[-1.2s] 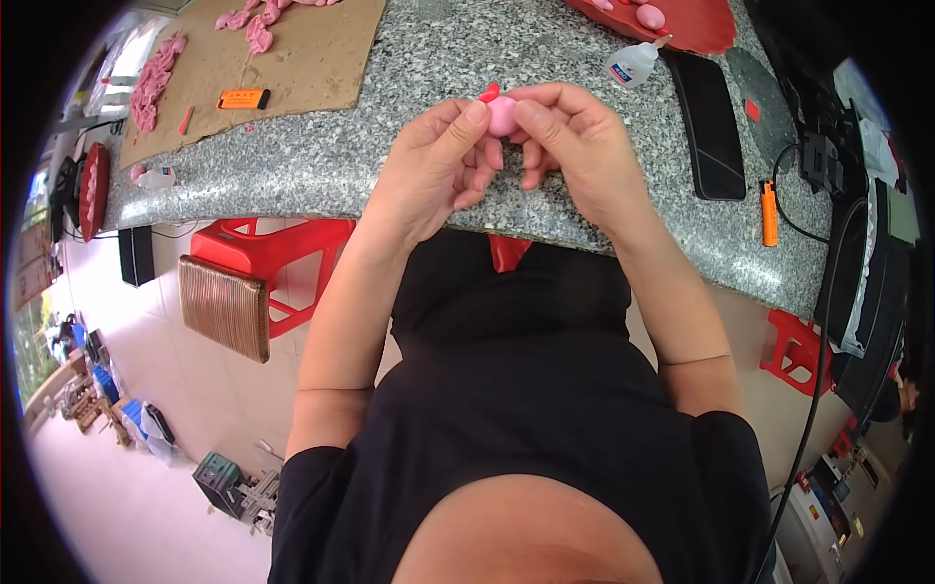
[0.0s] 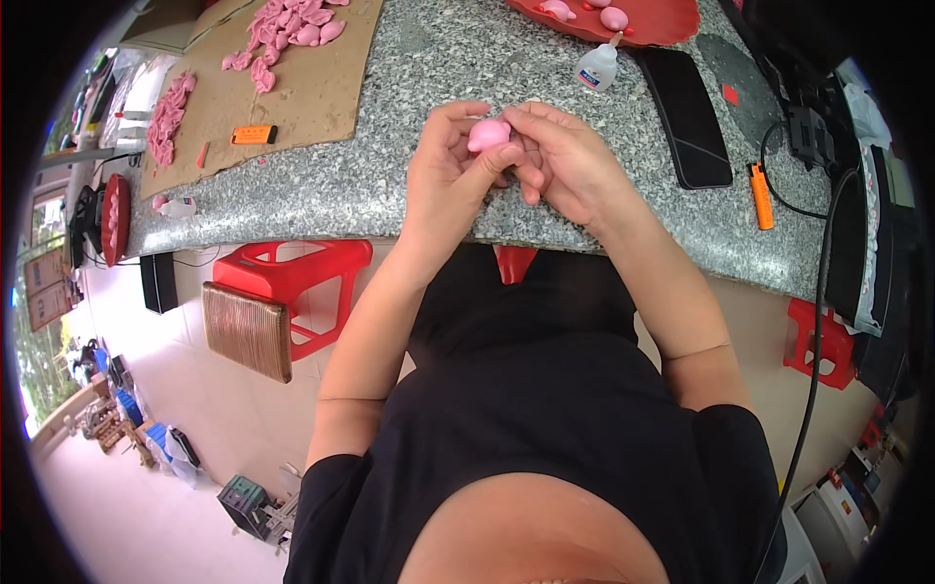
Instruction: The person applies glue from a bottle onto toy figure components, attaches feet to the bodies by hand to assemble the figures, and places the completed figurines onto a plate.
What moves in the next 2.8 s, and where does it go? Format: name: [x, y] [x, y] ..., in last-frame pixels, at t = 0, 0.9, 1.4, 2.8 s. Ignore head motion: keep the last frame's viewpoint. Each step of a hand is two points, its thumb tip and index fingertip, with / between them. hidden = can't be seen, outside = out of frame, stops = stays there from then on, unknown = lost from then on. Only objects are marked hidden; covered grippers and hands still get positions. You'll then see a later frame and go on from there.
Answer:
pink toy figure with red feet: [489, 136] [467, 146] [449, 141] [452, 143]
left hand: [509, 141]/[495, 117] [477, 156]/[469, 129] [453, 140]/[449, 119] [460, 145]/[453, 123]
right hand: [517, 106]/[505, 124] [496, 136]/[485, 134] [839, 77]/[839, 77] unknown

